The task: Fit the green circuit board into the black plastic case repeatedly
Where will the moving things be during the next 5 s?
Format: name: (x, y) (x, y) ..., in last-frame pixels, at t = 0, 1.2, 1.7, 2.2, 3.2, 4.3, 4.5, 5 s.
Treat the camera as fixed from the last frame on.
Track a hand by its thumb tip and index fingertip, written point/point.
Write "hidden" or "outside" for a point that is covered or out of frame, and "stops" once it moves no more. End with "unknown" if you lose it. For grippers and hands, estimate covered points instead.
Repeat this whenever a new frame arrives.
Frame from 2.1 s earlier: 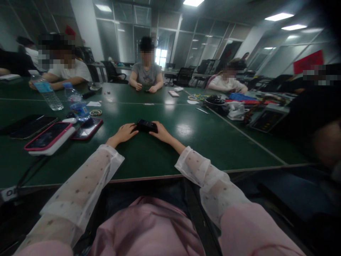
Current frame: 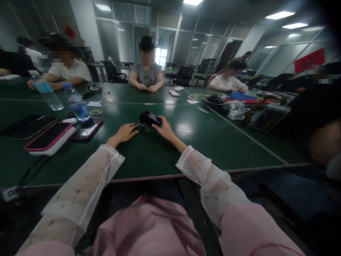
black plastic case: (151, 119) (160, 120) (159, 120) (160, 120) (147, 125) stops
right hand: (152, 125)/(156, 117) (161, 126)/(165, 117) (161, 125)/(165, 118) (162, 125)/(164, 118) (150, 130)/(151, 121) stops

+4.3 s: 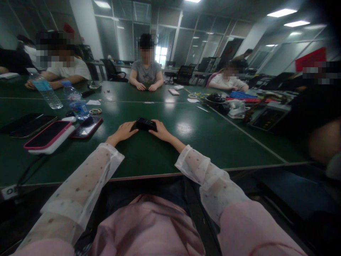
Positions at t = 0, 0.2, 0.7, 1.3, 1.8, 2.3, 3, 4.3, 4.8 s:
black plastic case: (146, 124) (146, 125) (146, 124) (146, 125) (147, 124) (147, 125) (154, 112) (167, 117) (167, 117)
right hand: (149, 131)/(150, 121) (149, 131)/(151, 120) (150, 131)/(152, 120) (150, 131)/(151, 121) (150, 131)/(151, 121) (149, 132)/(151, 123) (155, 119)/(161, 113) (172, 115)/(176, 115) (168, 120)/(173, 116)

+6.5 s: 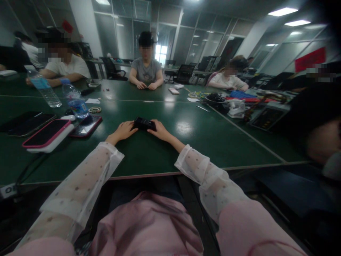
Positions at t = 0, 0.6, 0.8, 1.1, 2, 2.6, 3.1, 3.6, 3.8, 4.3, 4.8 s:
black plastic case: (145, 124) (145, 124) (145, 125) (144, 124) (144, 124) (144, 124) (145, 122) (146, 118) (150, 114) (158, 115) (158, 118)
right hand: (148, 130)/(149, 121) (148, 131)/(149, 122) (148, 131)/(149, 122) (148, 131)/(149, 122) (147, 131)/(148, 122) (148, 131)/(149, 122) (148, 129)/(150, 121) (148, 125)/(152, 116) (152, 121)/(156, 113) (160, 121)/(163, 115) (157, 124)/(164, 115)

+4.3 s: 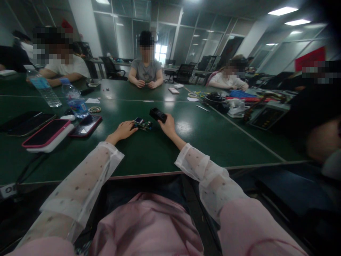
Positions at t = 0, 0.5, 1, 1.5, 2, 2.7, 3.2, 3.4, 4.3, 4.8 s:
black plastic case: (158, 115) (158, 118) (158, 118) (157, 115) (146, 119) (143, 122) (143, 121) (144, 119) (147, 118) (148, 119)
left hand: (137, 128)/(136, 125) (137, 128)/(136, 124) (137, 128)/(136, 125) (137, 128)/(136, 125) (137, 128)/(136, 125) (136, 128)/(134, 122) (133, 119)/(135, 118) (134, 119)/(136, 118) (142, 116)/(137, 120) (142, 116)/(137, 120)
right hand: (159, 121)/(163, 115) (157, 124)/(164, 115) (158, 125)/(163, 116) (158, 120)/(162, 113) (148, 125)/(151, 116) (147, 128)/(148, 118) (148, 125)/(147, 116) (149, 124)/(148, 115) (150, 124)/(149, 115) (150, 124)/(151, 117)

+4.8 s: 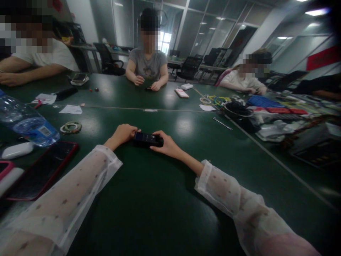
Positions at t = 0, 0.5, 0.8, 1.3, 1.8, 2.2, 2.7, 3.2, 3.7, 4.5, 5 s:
black plastic case: (148, 139) (149, 139) (149, 139) (149, 135) (162, 125) (160, 128) (160, 128) (160, 127) (160, 127) (153, 127) (148, 135)
right hand: (151, 148)/(152, 136) (152, 148)/(153, 135) (152, 147)/(152, 135) (152, 143)/(154, 131) (162, 131)/(167, 123) (161, 134)/(165, 125) (161, 134)/(165, 125) (161, 134)/(165, 124) (161, 134)/(164, 123) (155, 134)/(158, 124) (152, 143)/(152, 131)

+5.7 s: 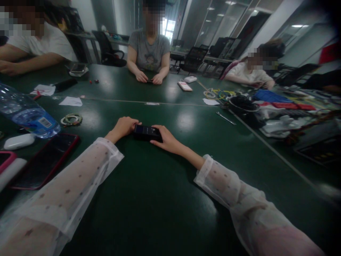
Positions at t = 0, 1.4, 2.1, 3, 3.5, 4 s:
black plastic case: (148, 133) (148, 133) (148, 133) (149, 131) (155, 124) (161, 123)
right hand: (151, 142)/(151, 128) (151, 142)/(151, 127) (151, 142)/(151, 128) (152, 141)/(153, 127) (156, 132)/(161, 121) (161, 130)/(167, 119)

